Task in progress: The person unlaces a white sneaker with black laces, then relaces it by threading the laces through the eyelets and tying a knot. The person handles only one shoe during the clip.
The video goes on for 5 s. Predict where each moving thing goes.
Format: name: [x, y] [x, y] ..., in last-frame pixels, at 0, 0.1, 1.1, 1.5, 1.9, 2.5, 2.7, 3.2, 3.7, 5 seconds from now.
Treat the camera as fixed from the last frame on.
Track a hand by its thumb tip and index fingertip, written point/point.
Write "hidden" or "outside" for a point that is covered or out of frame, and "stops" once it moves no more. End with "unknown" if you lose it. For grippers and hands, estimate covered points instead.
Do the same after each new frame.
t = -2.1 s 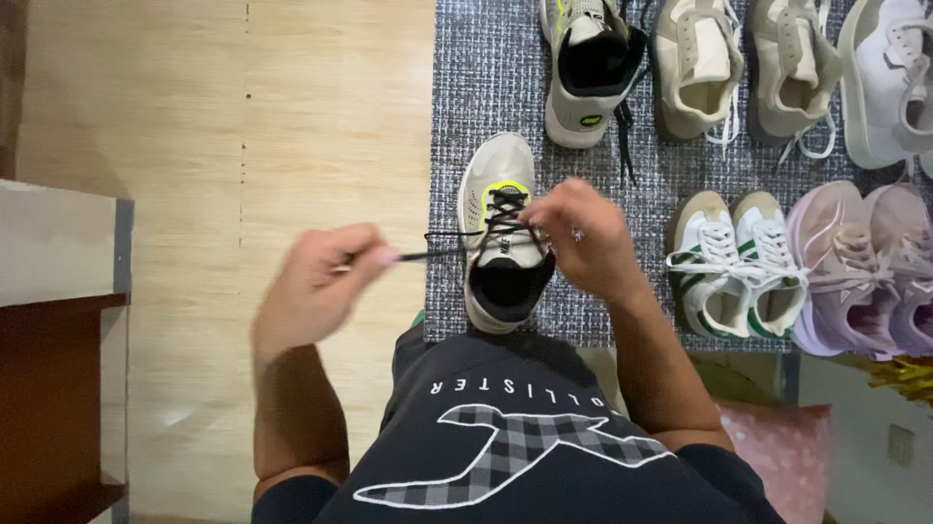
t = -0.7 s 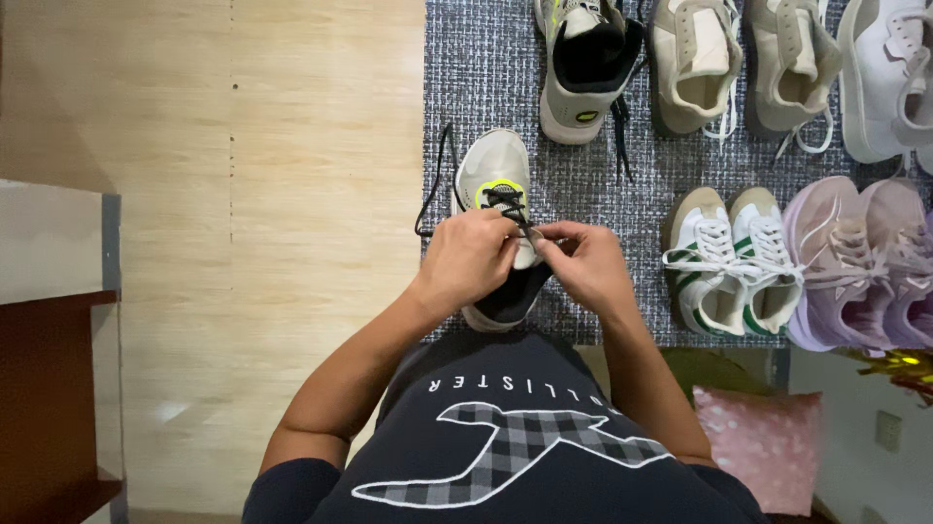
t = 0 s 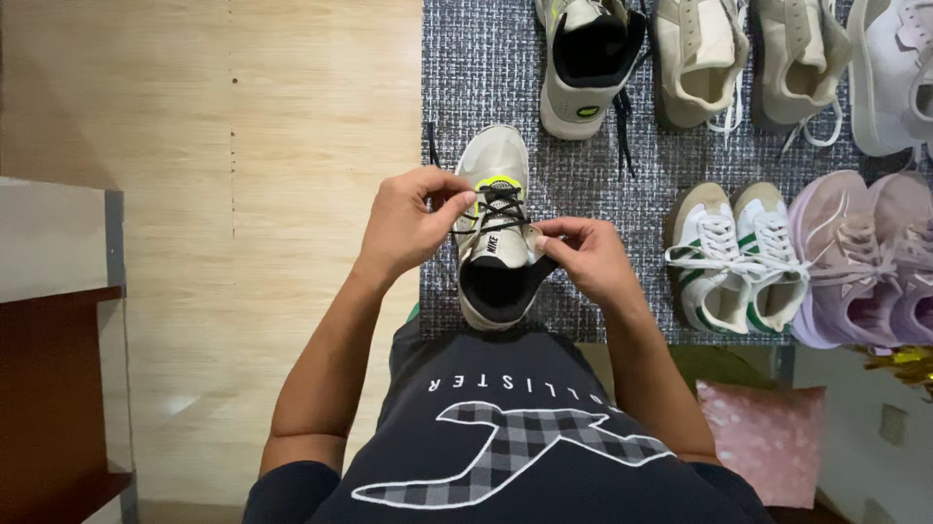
left hand: [471, 197]/[470, 189] [476, 203]/[474, 198] [457, 210]/[457, 205] [473, 221]/[475, 214] [479, 219]/[477, 214] [468, 218]/[469, 212] [470, 220]/[470, 214] [484, 219]/[481, 217] [482, 214]/[487, 211] [480, 213]/[481, 209]
right hand: [539, 243]/[529, 233] [536, 242]/[528, 232] [532, 238]/[530, 223] [518, 244]/[519, 235] [500, 231]/[505, 224] [505, 232]/[497, 221] [504, 226]/[503, 210] [517, 220]/[518, 214] [522, 219]/[522, 213] [514, 223]/[519, 224]

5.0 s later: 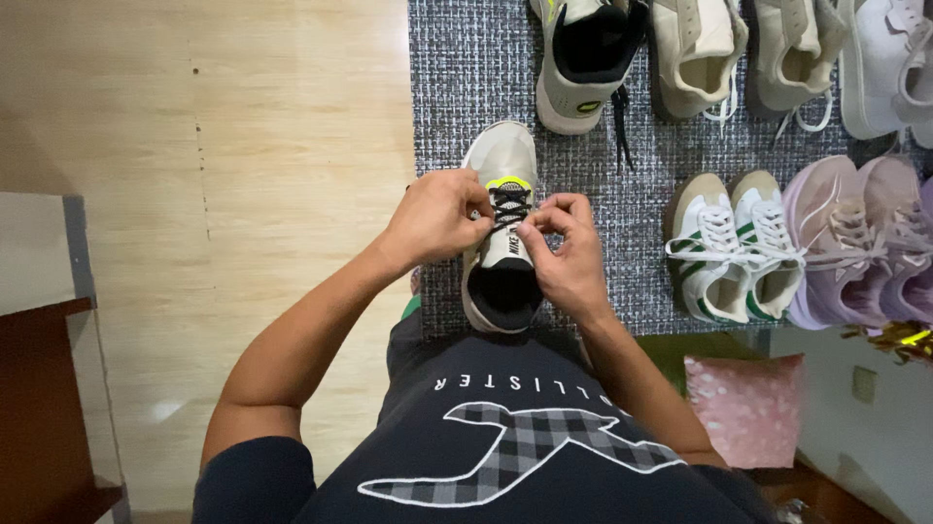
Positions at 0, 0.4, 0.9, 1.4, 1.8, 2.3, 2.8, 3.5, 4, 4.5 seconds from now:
black shoelace: [507, 210] [511, 210] [516, 208] [516, 212] [517, 209] [534, 217] [524, 212] [524, 209] [517, 218] [518, 220]
left hand: [485, 221]/[485, 216] [490, 228]/[490, 220] [507, 225]/[506, 221] [507, 228]/[508, 224] [509, 228]/[510, 225] [543, 231]/[544, 221] [527, 243]/[528, 236] [544, 244]/[531, 243] [510, 251]/[495, 192] [507, 254]/[467, 195]
right hand: [520, 229]/[524, 229] [529, 225]/[529, 227] [530, 222]/[529, 222] [531, 237]/[532, 226] [530, 233]/[529, 228] [565, 227]/[564, 216] [550, 242]/[546, 233] [551, 238]/[545, 234] [733, 214]/[731, 211] [583, 241]/[585, 210]

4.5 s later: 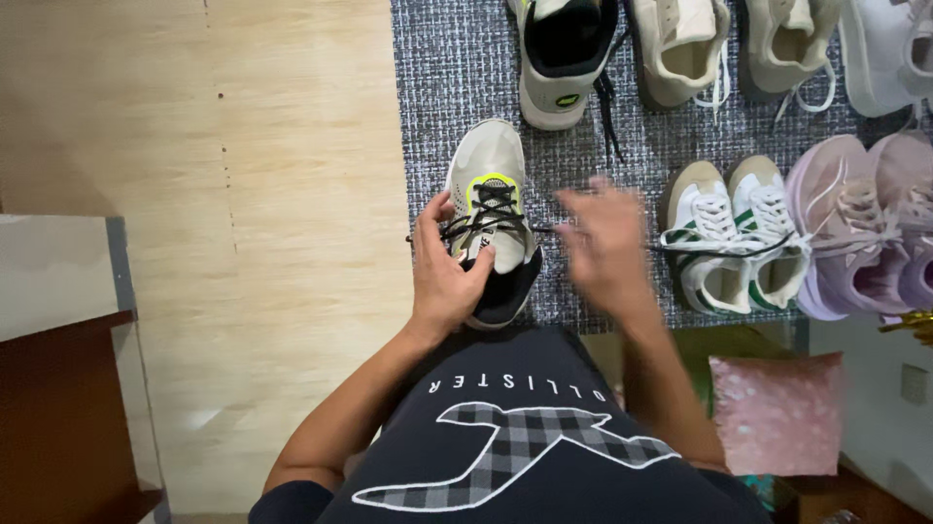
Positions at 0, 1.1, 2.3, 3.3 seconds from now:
black shoelace: [499, 215] [498, 217] [483, 218] [477, 218]
left hand: [488, 249]/[444, 193] [475, 244]/[454, 215] [459, 246]/[450, 235] [456, 245]/[441, 242]
right hand: [565, 234]/[564, 202] [594, 269]/[594, 258] [493, 238]/[488, 215] [490, 228]/[493, 220]

